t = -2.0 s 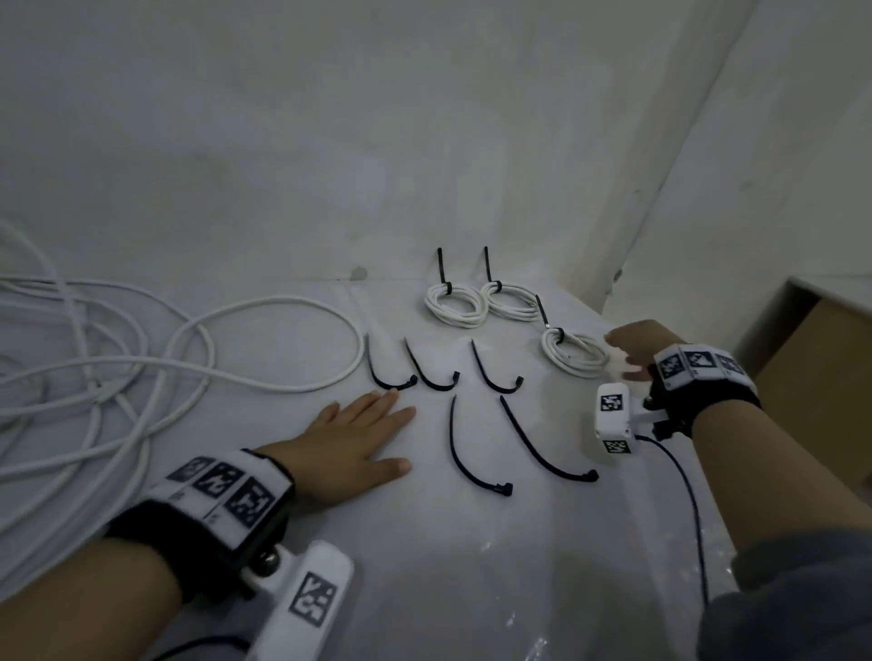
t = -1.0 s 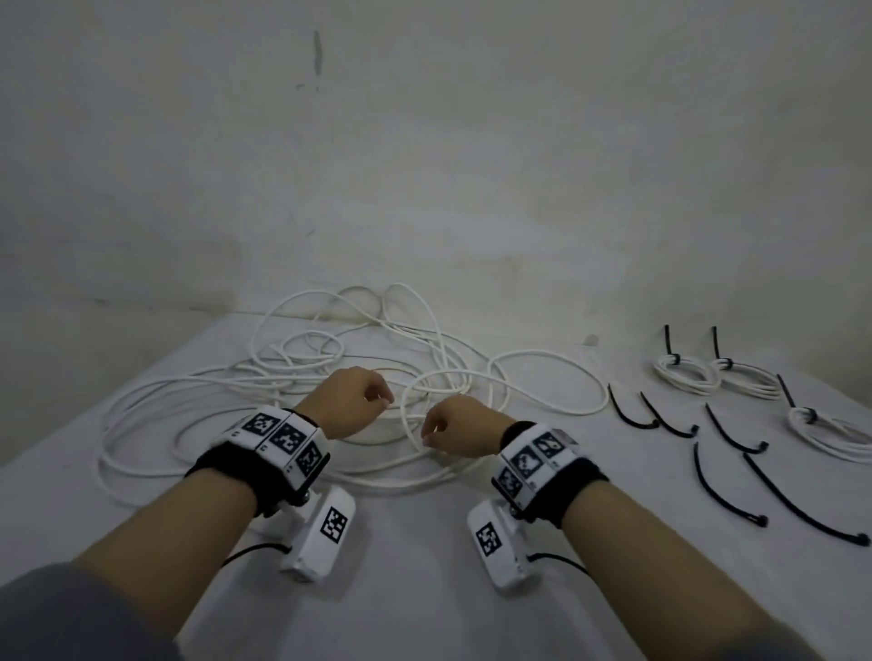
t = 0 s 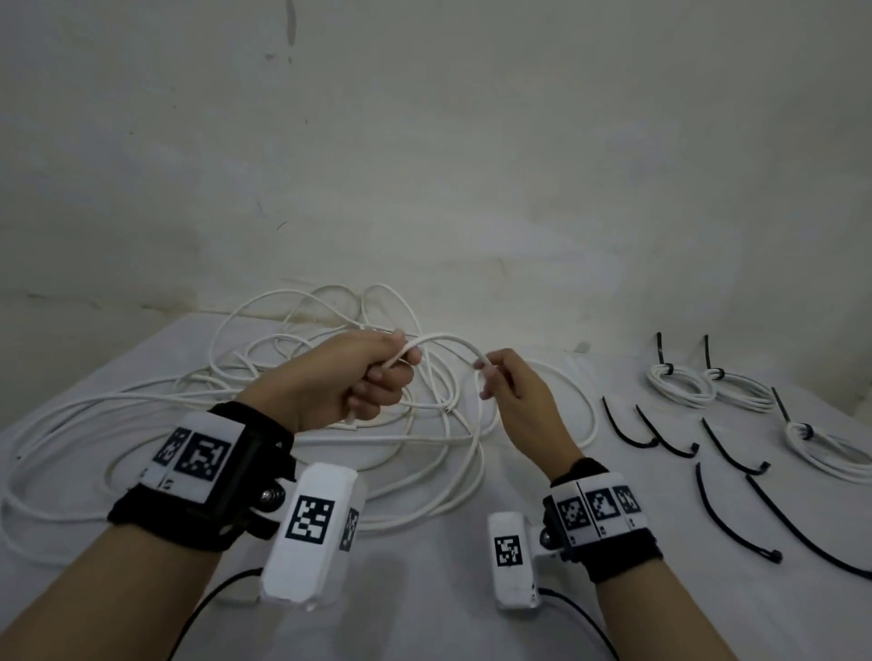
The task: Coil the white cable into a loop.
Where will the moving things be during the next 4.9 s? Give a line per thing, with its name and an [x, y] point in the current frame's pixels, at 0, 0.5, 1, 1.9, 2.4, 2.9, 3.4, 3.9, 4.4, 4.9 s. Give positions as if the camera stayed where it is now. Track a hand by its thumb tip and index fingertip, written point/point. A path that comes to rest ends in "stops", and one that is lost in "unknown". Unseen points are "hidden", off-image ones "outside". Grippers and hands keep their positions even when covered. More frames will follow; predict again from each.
white cable: [456, 341] [437, 369] [410, 467] [466, 426] [462, 419] [416, 344] [411, 385] [452, 448] [474, 452] [477, 449]
left hand: [408, 331]/[414, 364] [310, 302]/[313, 327] [403, 352]/[409, 390] [440, 372]/[441, 424] [432, 369]/[427, 419] [343, 332]/[344, 366] [343, 338]/[354, 373] [441, 384]/[442, 429] [460, 394]/[449, 439] [458, 378]/[436, 425]
right hand: [485, 366]/[476, 367] [494, 414]/[485, 410] [424, 483]/[412, 476] [489, 371]/[482, 399] [496, 372]/[480, 405] [536, 408]/[518, 390] [466, 477]/[411, 455] [437, 473]/[462, 453] [475, 402]/[489, 405] [489, 390]/[490, 409]

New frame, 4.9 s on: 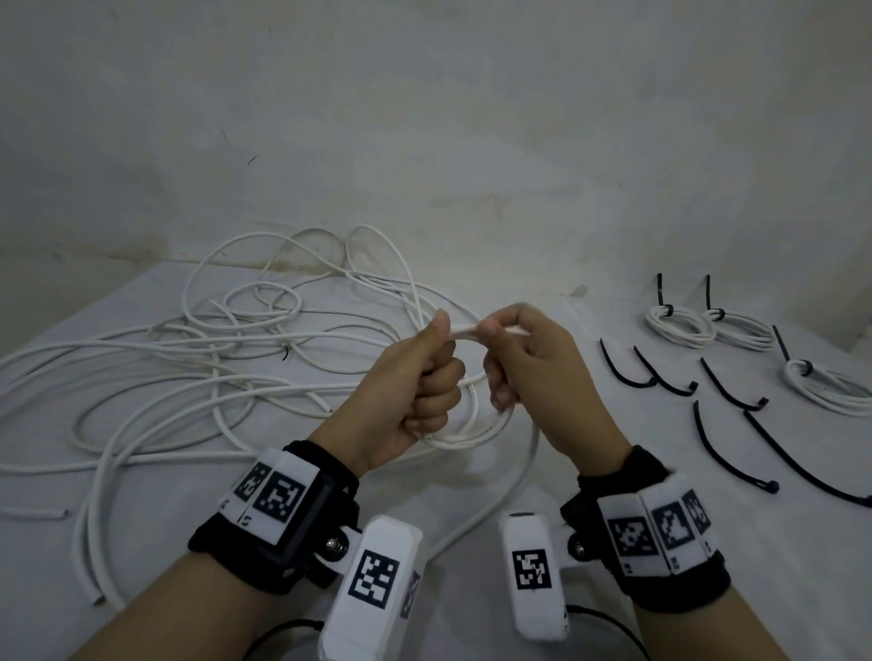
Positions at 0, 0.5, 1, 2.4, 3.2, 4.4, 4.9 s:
white cable: [470, 393] [471, 387] [540, 336] [507, 344] [470, 365] [455, 380] [447, 381]
left hand: [447, 309]/[423, 361] [462, 328]/[464, 367] [482, 502]/[506, 477] [458, 366]/[476, 348] [465, 327]/[457, 333] [442, 302]/[415, 355] [437, 305]/[411, 357]
right hand: [481, 322]/[482, 344] [502, 304]/[508, 363] [606, 267]/[601, 324] [549, 289]/[565, 344] [465, 337]/[472, 360] [485, 321]/[466, 333] [481, 323]/[457, 330]

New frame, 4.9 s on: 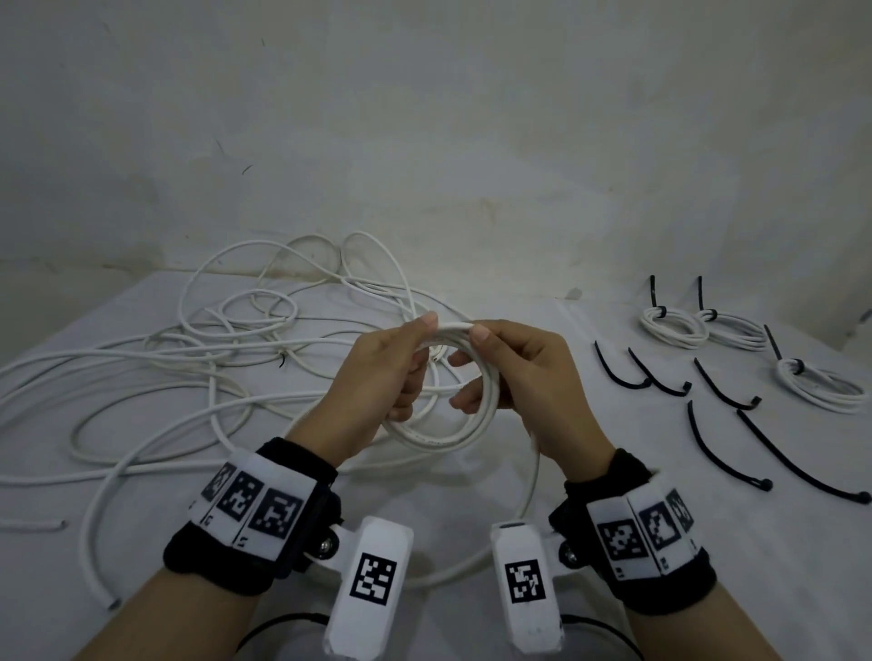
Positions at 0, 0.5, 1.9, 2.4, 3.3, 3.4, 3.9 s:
white cable: [443, 386] [450, 375] [498, 333] [464, 342] [436, 369] [431, 372] [447, 391]
left hand: [431, 311]/[406, 362] [429, 304]/[414, 356] [426, 325]/[410, 304] [410, 316]/[419, 279] [422, 316]/[439, 341] [420, 326]/[434, 351] [431, 343]/[438, 366]
right hand: [475, 328]/[451, 335] [496, 310]/[485, 359] [572, 291]/[556, 339] [523, 303]/[520, 351] [480, 314]/[486, 365] [477, 315]/[482, 366] [454, 326]/[456, 270]

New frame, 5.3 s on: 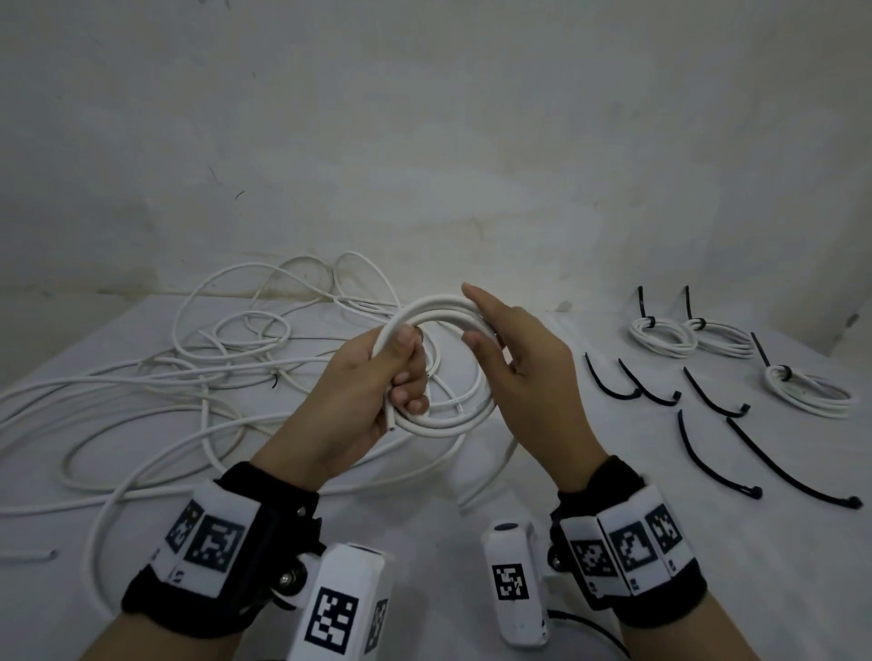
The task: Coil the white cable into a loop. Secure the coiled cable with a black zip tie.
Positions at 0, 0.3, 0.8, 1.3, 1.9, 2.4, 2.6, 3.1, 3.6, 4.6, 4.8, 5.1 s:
white cable: [436, 365] [438, 380] [424, 422] [414, 374] [417, 377] [406, 367] [399, 360] [428, 373] [429, 378] [559, 461] [552, 468] [549, 475]
black zip tie: [700, 466] [700, 466] [700, 466] [700, 466] [700, 466] [700, 466] [700, 466] [700, 466] [700, 466] [697, 456] [686, 446] [564, 367]
left hand: [418, 320]/[420, 349] [381, 294]/[422, 353] [433, 321]/[411, 381] [372, 292]/[354, 341] [381, 292]/[363, 344] [358, 287]/[356, 344] [350, 284]/[351, 339] [383, 299]/[405, 343] [389, 315]/[412, 325] [521, 403]/[558, 394] [516, 411]/[552, 401] [514, 410]/[552, 401]
right hand: [467, 328]/[466, 286] [470, 333]/[457, 304] [436, 359]/[416, 327] [480, 348]/[475, 372] [482, 327]/[464, 353] [448, 357]/[445, 348] [444, 340]/[440, 340] [459, 348]/[472, 352] [465, 352]/[469, 350] [681, 455]/[713, 470] [684, 446]/[697, 462] [566, 370]/[558, 381]

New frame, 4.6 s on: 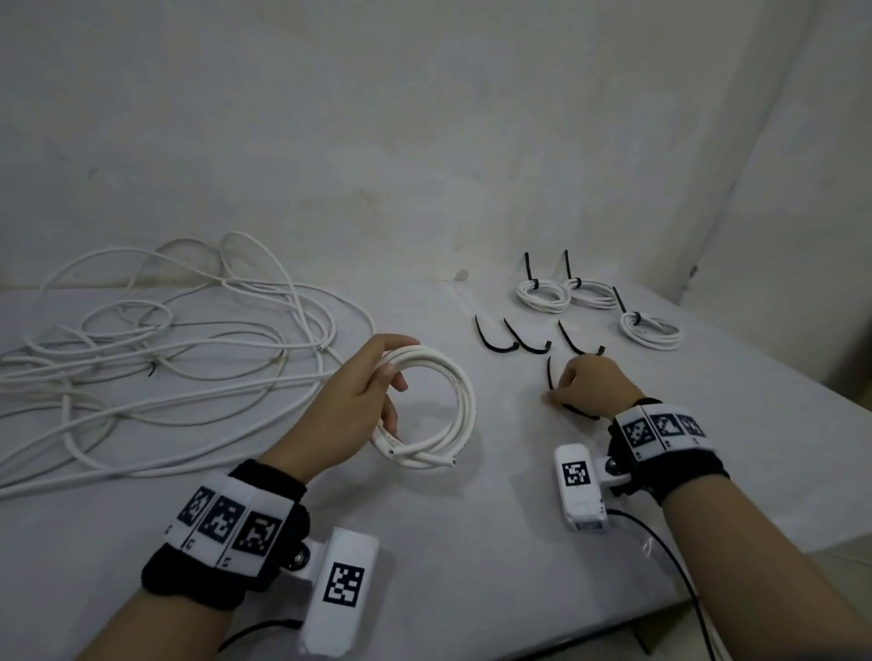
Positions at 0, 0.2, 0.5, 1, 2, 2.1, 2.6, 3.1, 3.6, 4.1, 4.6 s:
white cable: [422, 406] [416, 413] [412, 418] [375, 414] [363, 419] [363, 415] [361, 424] [358, 433] [359, 437] [358, 432] [363, 421]
black zip tie: [553, 391] [543, 384] [419, 323] [399, 345] [384, 346] [366, 350] [362, 363] [362, 371] [360, 376] [359, 377] [373, 376]
left hand: [387, 359]/[419, 348] [382, 367]/[414, 354] [380, 366]/[412, 354] [362, 369]/[399, 358] [374, 353]/[384, 365] [368, 349]/[384, 360] [370, 354]/[386, 374] [375, 361]/[386, 387] [374, 364]/[378, 393] [376, 366]/[374, 392] [378, 347]/[377, 337]
right hand: [544, 393]/[568, 402] [545, 385]/[555, 397] [432, 327]/[425, 338] [393, 359]/[376, 368] [401, 319]/[414, 303] [395, 328]/[397, 322] [383, 347]/[379, 334] [379, 352]/[375, 344] [376, 351]/[367, 335] [378, 343]/[367, 341] [385, 343]/[374, 356]

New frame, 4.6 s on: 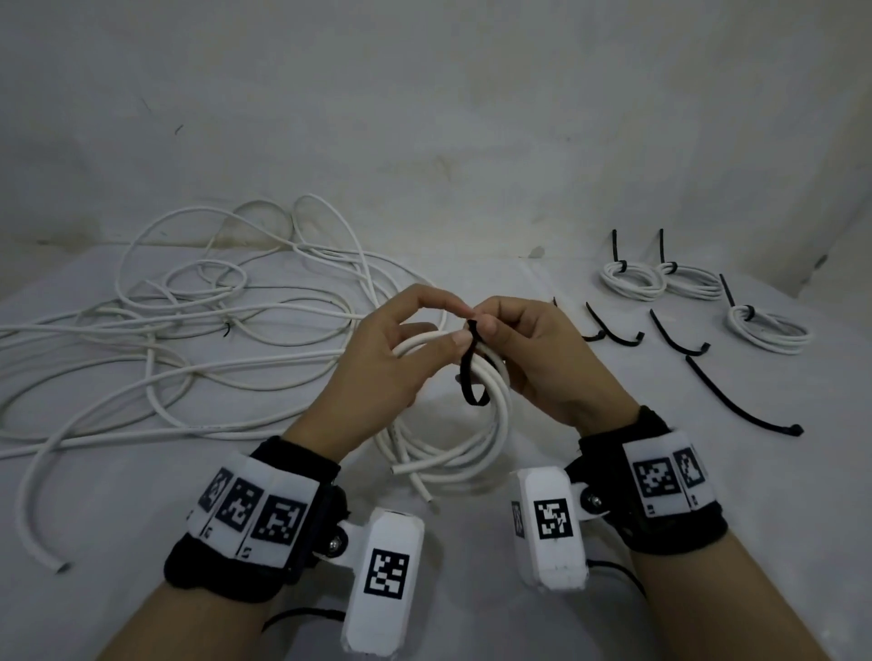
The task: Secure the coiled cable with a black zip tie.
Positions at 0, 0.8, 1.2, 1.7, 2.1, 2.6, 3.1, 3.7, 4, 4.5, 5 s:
white cable: [446, 409] [442, 408] [438, 418] [433, 420] [435, 424] [435, 421] [421, 424] [424, 424] [450, 384] [444, 354] [466, 355]
black zip tie: [471, 361] [456, 367] [454, 372] [440, 345] [442, 347] [438, 339] [420, 331] [423, 329] [473, 309] [449, 274] [463, 278]
left hand: [468, 326]/[467, 314] [441, 335]/[445, 335] [438, 334]/[442, 334] [406, 305]/[408, 305] [415, 305]/[415, 305] [426, 305]/[435, 306] [414, 298]/[426, 293] [415, 301]/[427, 297] [389, 303]/[432, 349] [384, 285]/[415, 335] [413, 294]/[443, 344]
right hand: [475, 321]/[460, 335] [451, 323]/[436, 346] [448, 327]/[437, 351] [445, 332]/[438, 355] [444, 332]/[431, 349] [444, 335]/[441, 346] [419, 361]/[427, 344] [424, 362]/[434, 354] [463, 326]/[471, 307] [472, 297]/[457, 290] [492, 281]/[479, 295]

